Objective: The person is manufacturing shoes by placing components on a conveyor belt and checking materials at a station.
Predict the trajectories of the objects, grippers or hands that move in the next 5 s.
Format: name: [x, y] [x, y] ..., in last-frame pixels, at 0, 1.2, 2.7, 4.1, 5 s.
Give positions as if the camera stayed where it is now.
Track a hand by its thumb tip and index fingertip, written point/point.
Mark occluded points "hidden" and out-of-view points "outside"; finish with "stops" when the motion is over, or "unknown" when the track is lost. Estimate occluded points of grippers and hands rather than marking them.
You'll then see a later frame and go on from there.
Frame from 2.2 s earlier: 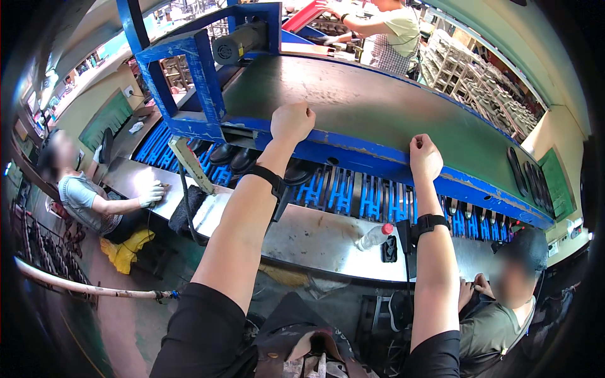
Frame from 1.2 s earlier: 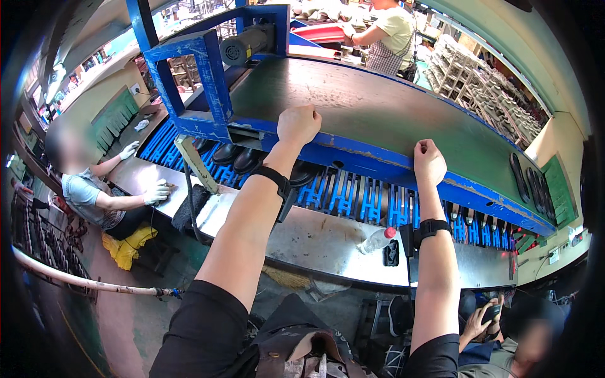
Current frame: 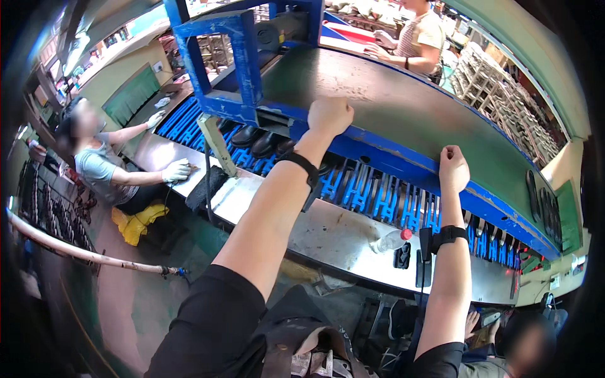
left hand: [349, 106]/[344, 108] [354, 109]/[347, 110] [352, 106]/[346, 107] [388, 89]/[388, 90] [374, 102]/[373, 102]
right hand: [446, 149]/[448, 151] [450, 148]/[452, 149] [448, 147]/[450, 148] [476, 133]/[478, 134] [464, 144]/[468, 143]

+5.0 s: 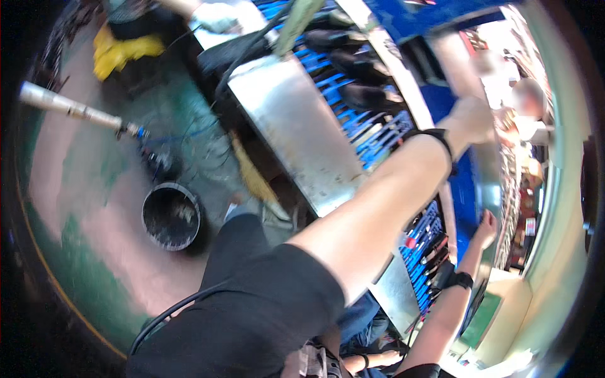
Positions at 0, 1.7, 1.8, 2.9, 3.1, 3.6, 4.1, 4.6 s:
left hand: [484, 131]/[481, 128] [468, 116]/[461, 110] [467, 116]/[461, 110] [396, 108]/[398, 102] [237, 169]/[235, 168] [213, 114]/[220, 104] [228, 7]/outside outside
right hand: [488, 212]/[489, 212] [480, 204]/[478, 204] [479, 203]/[478, 204] [485, 202]/[486, 201] [484, 196]/[485, 196] [482, 218]/[483, 218] [487, 197]/[486, 198] [503, 202]/[501, 205]

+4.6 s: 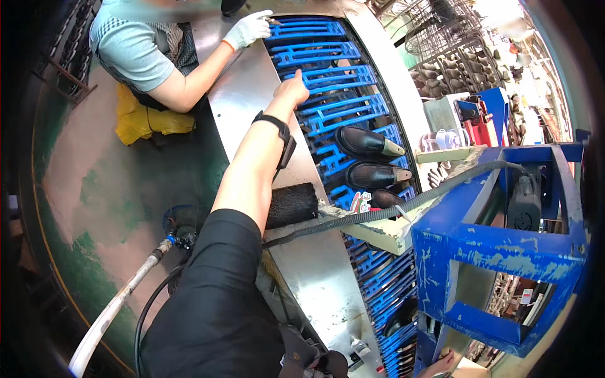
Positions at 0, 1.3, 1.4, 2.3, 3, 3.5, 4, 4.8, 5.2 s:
left hand: [300, 91]/[296, 71] [283, 313]/[286, 307] [282, 322]/[286, 316] [404, 357]/[413, 359] [458, 316]/[460, 308] [460, 314]/[458, 306] stops
right hand: [466, 349]/[465, 347] [453, 337]/[452, 333] [451, 337]/[451, 332] [449, 347]/[449, 345] stops

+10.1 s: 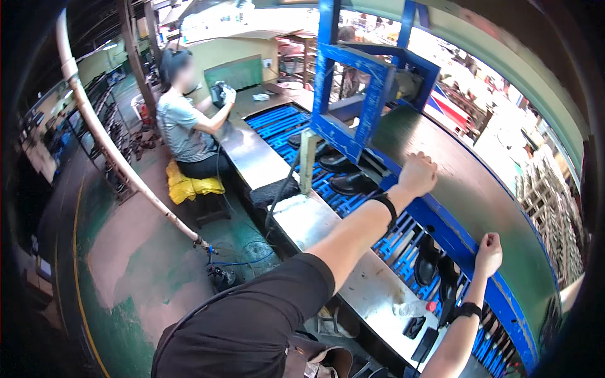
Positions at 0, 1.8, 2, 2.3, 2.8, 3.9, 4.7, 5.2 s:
right hand: [487, 235]/[488, 237] [483, 229]/[487, 230] [482, 231]/[484, 234] [483, 231]/[484, 234] [525, 352]/[525, 352] [449, 346]/[451, 346] outside outside

